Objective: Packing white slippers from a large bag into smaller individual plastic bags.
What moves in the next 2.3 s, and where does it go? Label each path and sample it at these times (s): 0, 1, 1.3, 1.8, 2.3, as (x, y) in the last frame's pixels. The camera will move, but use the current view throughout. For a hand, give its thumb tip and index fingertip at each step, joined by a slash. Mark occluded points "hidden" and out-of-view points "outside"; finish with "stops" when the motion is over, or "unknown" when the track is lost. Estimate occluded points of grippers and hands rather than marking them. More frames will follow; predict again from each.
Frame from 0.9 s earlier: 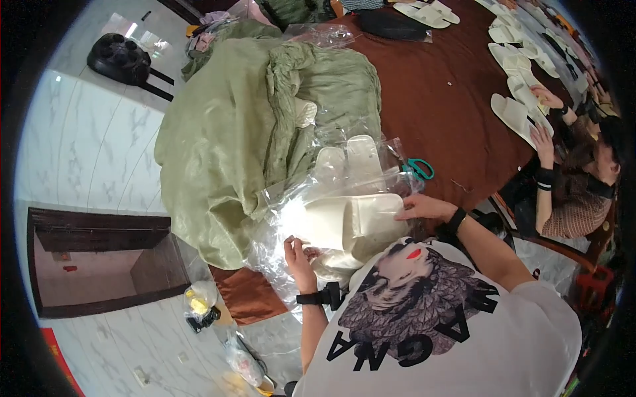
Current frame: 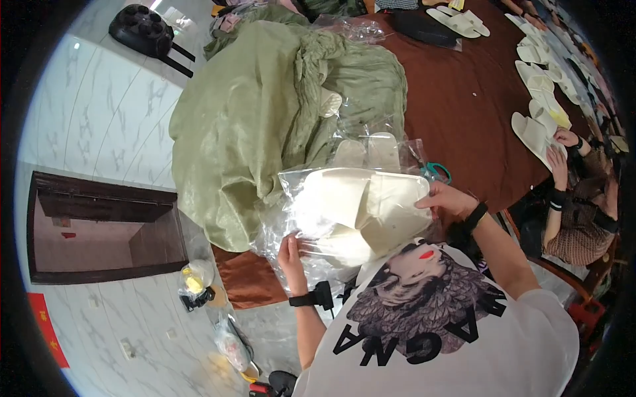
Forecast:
pair of white slippers: (362, 210) (371, 206) (374, 205) (414, 190) (386, 206)
clear plastic bag: (328, 213) (320, 211) (326, 214) (333, 210) (316, 219)
left hand: (290, 238)/(299, 237) (285, 244)/(298, 241) (290, 248)/(301, 254) (302, 231)/(309, 237) (283, 255)/(282, 258)
right hand: (418, 205)/(414, 205) (424, 198)/(421, 201) (419, 195)/(416, 198) (464, 176)/(458, 176) (432, 193)/(429, 194)

